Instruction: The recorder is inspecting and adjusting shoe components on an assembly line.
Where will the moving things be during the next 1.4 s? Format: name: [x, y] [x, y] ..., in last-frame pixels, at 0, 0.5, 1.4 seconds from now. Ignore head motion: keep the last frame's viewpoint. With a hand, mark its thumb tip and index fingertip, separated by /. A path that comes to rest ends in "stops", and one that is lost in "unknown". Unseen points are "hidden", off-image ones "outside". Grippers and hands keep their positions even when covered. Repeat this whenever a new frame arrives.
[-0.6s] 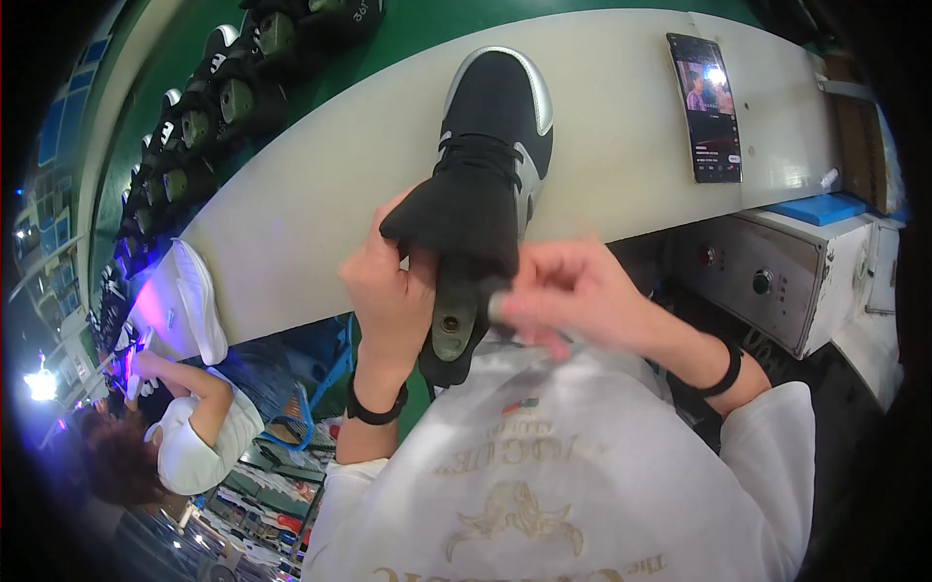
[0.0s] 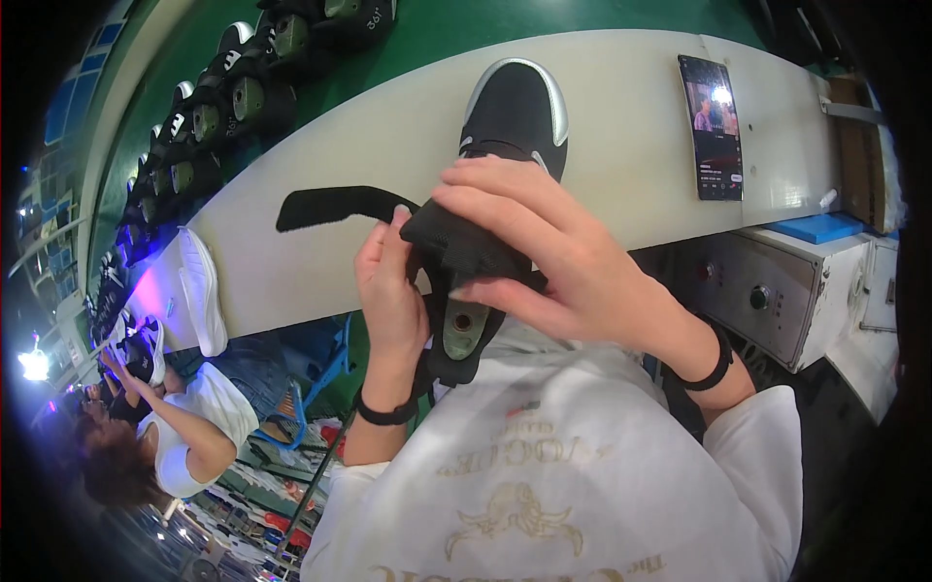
black and silver sneaker on a last: [492, 211] [485, 184] [491, 177]
left hand: [388, 213]/[411, 236] [482, 292]/[462, 248] [384, 180]/[394, 169]
right hand: [468, 297]/[455, 196] [405, 272]/[410, 280] [425, 280]/[432, 199]

